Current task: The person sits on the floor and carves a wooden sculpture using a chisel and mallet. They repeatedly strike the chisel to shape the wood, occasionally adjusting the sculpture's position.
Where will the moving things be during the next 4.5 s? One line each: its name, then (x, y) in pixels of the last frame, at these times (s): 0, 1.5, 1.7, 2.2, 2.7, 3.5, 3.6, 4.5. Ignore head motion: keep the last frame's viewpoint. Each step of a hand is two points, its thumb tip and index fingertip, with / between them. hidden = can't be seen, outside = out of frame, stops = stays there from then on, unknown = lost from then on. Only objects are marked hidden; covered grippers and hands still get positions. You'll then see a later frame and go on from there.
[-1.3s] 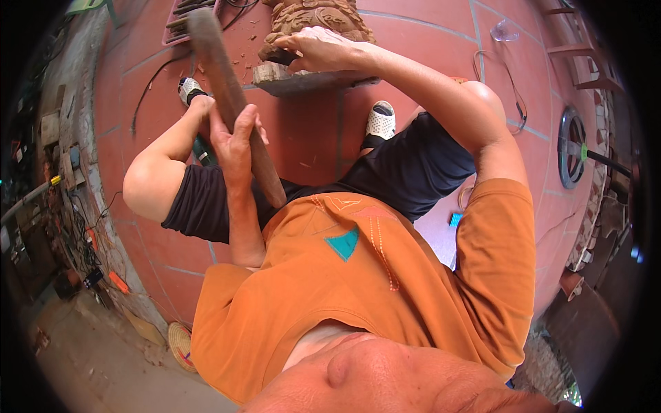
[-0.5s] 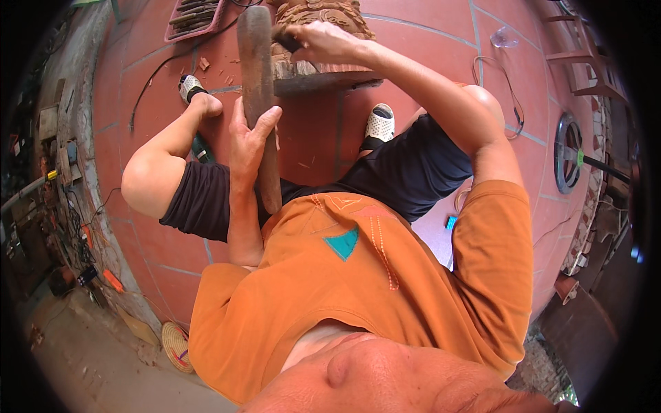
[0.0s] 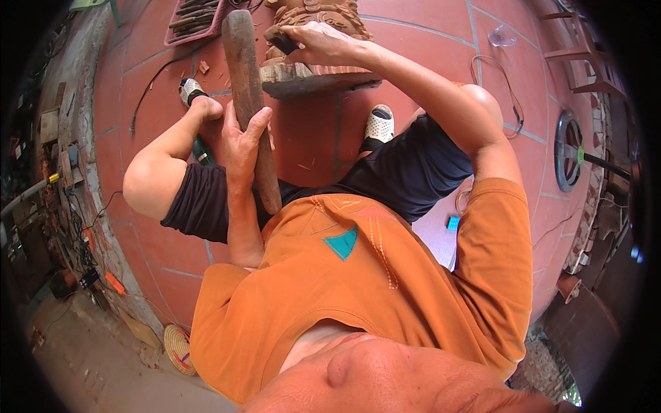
long wooden mallet: (250, 108) (263, 106) (243, 107) (254, 106) (253, 105) (266, 106) (265, 106) (195, 68)
dark-handled chisel: (286, 44) (288, 55) (293, 45) (298, 32) (295, 41) (294, 48) (294, 48) (365, 59)
left hand: (266, 109)/(258, 102) (274, 106)/(262, 98) (262, 106)/(254, 100) (272, 107)/(263, 102) (270, 105)/(261, 100) (281, 104)/(270, 96) (285, 107)/(274, 97) (218, 60)/(198, 14)
right hand: (288, 61)/(278, 38) (292, 68)/(273, 42) (294, 57)/(283, 35) (298, 46)/(294, 28) (296, 54)/(286, 30) (292, 64)/(281, 36) (292, 63)/(280, 36) (352, 59)/(361, 50)

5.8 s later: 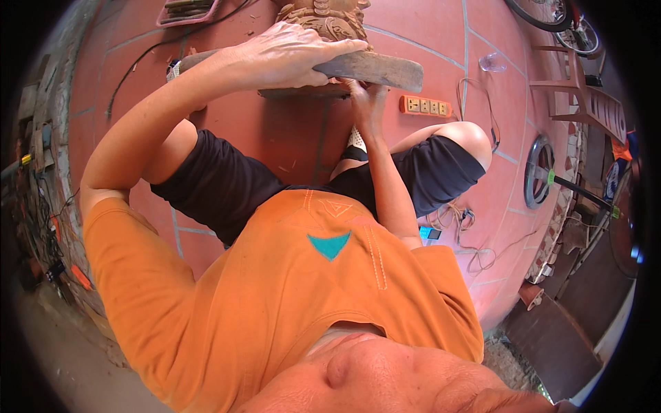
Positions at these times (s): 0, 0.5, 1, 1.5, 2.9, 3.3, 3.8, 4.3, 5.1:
long wooden mallet: (305, 64) (306, 50) (302, 37) (326, 42) (304, 29) (317, 48) (311, 50) (292, 39) (287, 42)
dark-handled chisel: hidden (359, 71) (359, 73) (358, 67) (356, 70) (348, 73) (344, 68) (356, 69) (386, 72)
left hand: (329, 79)/(364, 42) (336, 60)/(372, 24) (323, 53)/(353, 5) (348, 59)/(383, 13) (316, 44)/(342, 0) (316, 64)/(358, 21) (326, 71)/(356, 28) (305, 60)/(337, 16) (295, 66)/(316, 23)
right hand: (340, 73)/(350, 63) (340, 70)/(350, 64) (348, 73)/(355, 64) (343, 68)/(351, 59) (343, 71)/(354, 62) (333, 69)/(345, 62) (333, 68)/(345, 60) (345, 65)/(352, 60) (384, 62)/(383, 63)

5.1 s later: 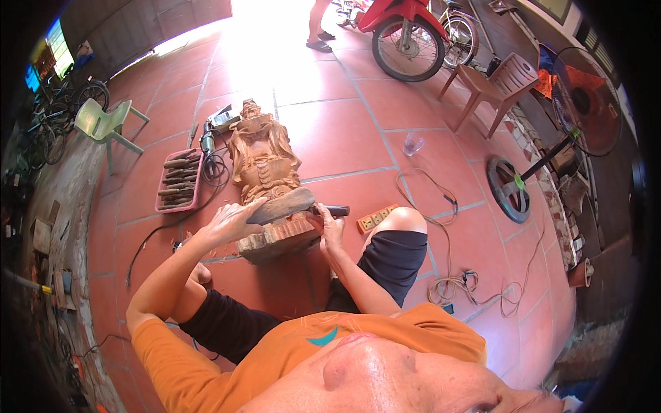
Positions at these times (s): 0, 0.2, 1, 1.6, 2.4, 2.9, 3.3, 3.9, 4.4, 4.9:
long wooden mallet: (250, 217) (243, 213) (241, 219) (239, 225) stops
left hand: (260, 232)/(263, 197) (251, 228)/(255, 193) (246, 239)/(254, 208) (235, 244)/(247, 215) stops

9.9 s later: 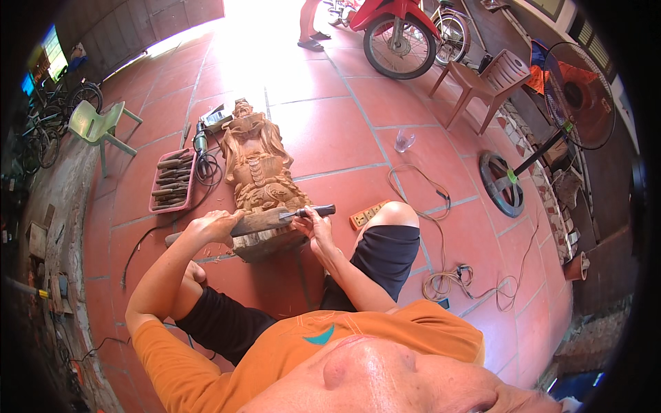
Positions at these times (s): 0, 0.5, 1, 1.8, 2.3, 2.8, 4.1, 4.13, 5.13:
long wooden mallet: (232, 226) (232, 226) (232, 227) (231, 228) (232, 229) (230, 239) (245, 262) (244, 262) (254, 253)
dark-handled chisel: (310, 212) (310, 212) (309, 213) (309, 212) (310, 212) (314, 198) (283, 188) (283, 188) (276, 199)
right hand: (307, 208)/(307, 208) (307, 208)/(307, 208) (306, 206)/(307, 209) (306, 207)/(308, 208) (307, 206)/(308, 208) (312, 192)/(310, 191) (276, 187)/(275, 182) (275, 190)/(275, 185) (270, 209)/(270, 192)

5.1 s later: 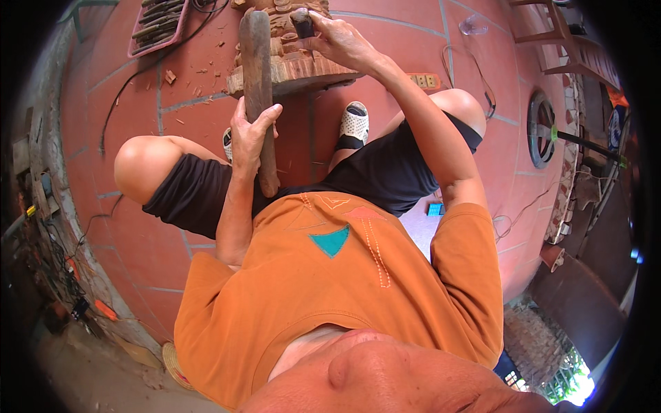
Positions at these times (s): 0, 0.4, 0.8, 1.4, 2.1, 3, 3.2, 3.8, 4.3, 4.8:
long wooden mallet: (259, 101) (259, 102) (265, 101) (272, 102) stops
left hand: (280, 106)/(269, 100) (280, 107)/(270, 102) (283, 107)/(275, 103) (289, 109)/(281, 103) stops
right hand: (295, 43)/(299, 21) (301, 47)/(305, 23) (304, 53)/(303, 27) (303, 54)/(302, 30) (298, 54)/(298, 27) (301, 56)/(306, 35) (301, 56)/(306, 35) (305, 56)/(303, 32) (306, 58)/(304, 32) (305, 55)/(311, 36)

